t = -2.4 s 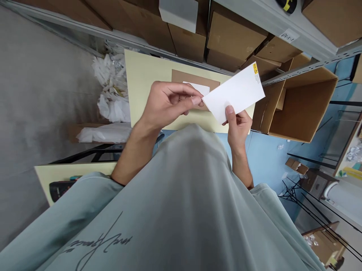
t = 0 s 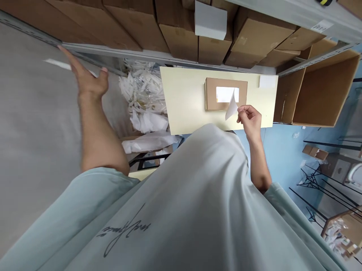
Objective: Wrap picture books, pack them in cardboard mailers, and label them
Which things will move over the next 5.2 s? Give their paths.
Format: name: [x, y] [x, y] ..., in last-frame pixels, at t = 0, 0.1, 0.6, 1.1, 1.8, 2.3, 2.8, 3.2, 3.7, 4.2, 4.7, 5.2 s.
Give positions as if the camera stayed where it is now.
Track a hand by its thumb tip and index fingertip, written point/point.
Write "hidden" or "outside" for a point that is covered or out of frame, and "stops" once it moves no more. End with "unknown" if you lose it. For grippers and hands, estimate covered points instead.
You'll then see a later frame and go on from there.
white shipping label with yellow corner: [231, 107] [232, 105] [227, 98] [235, 102] [246, 107] [244, 107] [243, 102] [242, 103] [234, 91] [227, 91] stops
white label backing paper: [63, 66] [72, 68] hidden hidden hidden hidden hidden hidden hidden hidden hidden hidden
left hand: [116, 65]/[81, 48] [131, 67]/[100, 46] [228, 102]/[222, 108] [234, 103]/[225, 108] [244, 116]/[239, 115] [243, 118]/[239, 117] [235, 104]/[227, 106] [231, 99]/[225, 104] [226, 90]/[218, 92] [218, 90]/[212, 93] stops
right hand: [237, 109]/[238, 112] [237, 107]/[238, 111] [226, 116]/[225, 119] [231, 118]/[227, 122] [251, 96]/[247, 96] [249, 104]/[248, 105] [258, 102]/[259, 106] [256, 104]/[257, 108] [244, 90]/[244, 94] [236, 92]/[237, 94] [234, 92]/[236, 95] [234, 94]/[234, 94]

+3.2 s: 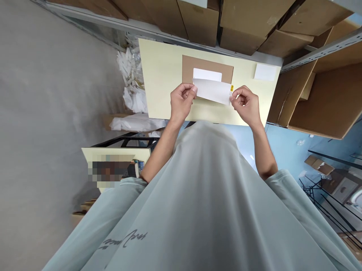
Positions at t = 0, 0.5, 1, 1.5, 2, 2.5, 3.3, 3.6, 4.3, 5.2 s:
white shipping label with yellow corner: [213, 91] [209, 76] stops
left hand: [199, 85]/[193, 90] [198, 73]/[190, 75] [197, 74]/[191, 77] [196, 75]/[191, 79] [196, 76]/[191, 80] [197, 76]/[192, 79] [197, 76]/[193, 80] [197, 78]/[193, 81] [198, 66]/[191, 73] [211, 85]/[212, 72]
right hand: [228, 95]/[231, 100] [222, 76]/[225, 82] [219, 80]/[222, 83] [219, 80]/[221, 85] [218, 82]/[220, 83] [218, 79]/[220, 84] [218, 82]/[220, 85] [218, 81]/[220, 85] [222, 71]/[223, 80] [210, 84]/[213, 73]

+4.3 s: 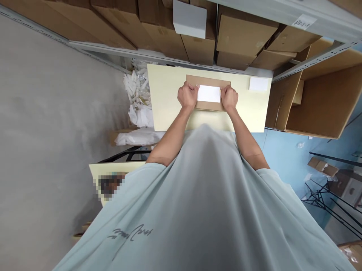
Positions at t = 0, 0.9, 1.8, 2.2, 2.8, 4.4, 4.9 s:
white shipping label with yellow corner: [209, 93] [209, 92] [211, 84] hidden hidden hidden hidden
taped brown cardboard mailer: [208, 93] [208, 93] [209, 91] [207, 102] [205, 106] [312, 116] [292, 112]
left hand: [199, 83]/[193, 89] [211, 97]/[211, 87] [194, 104]/[187, 94] [186, 100]/[185, 98] [185, 105]/[184, 103] [313, 108]/[313, 106] [293, 109]/[293, 105]
right hand: [220, 85]/[222, 93] [211, 97]/[212, 87] [225, 106]/[226, 104] [227, 101]/[226, 110] [224, 105]/[223, 113] unknown

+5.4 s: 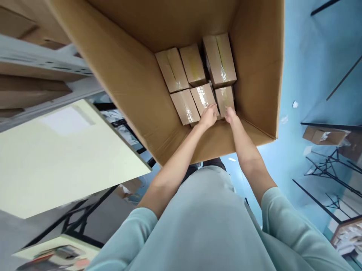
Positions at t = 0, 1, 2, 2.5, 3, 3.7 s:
small pink picture book: hidden [72, 268] [72, 268] [72, 268] [73, 269] outside
left hand: [214, 113]/[218, 104] outside outside outside unknown
right hand: [225, 103]/[223, 100] outside outside outside outside/[78, 270] outside

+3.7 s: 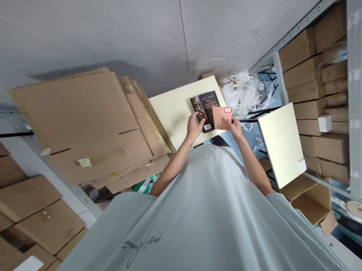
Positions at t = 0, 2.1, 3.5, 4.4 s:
small pink picture book: [222, 118] [219, 118] [290, 150] [312, 143]
black-covered book: [206, 110] [176, 115] hidden hidden
right hand: [223, 117]/[222, 118] [220, 114]/[219, 114] [298, 161]/[290, 156] [317, 152]/[311, 152]

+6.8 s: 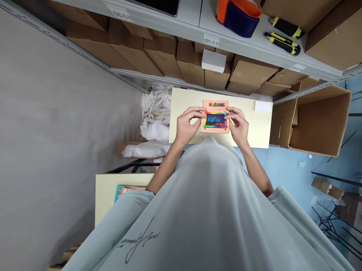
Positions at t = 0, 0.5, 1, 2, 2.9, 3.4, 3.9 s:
small pink picture book: [215, 117] [208, 112] [221, 118] [179, 100] [177, 102] stops
white foam wrapping sheet: [154, 131] [154, 131] [154, 131] [154, 131] [154, 131] [152, 131] [148, 126]
left hand: [207, 116]/[205, 119] [198, 116]/[196, 115] [212, 125]/[216, 126] [178, 106]/[176, 103] [157, 134]/[154, 133] [154, 132]/[153, 133] [145, 129]/[145, 132]
right hand: [226, 118]/[224, 119] [219, 117]/[218, 116] [225, 111]/[224, 111] unknown

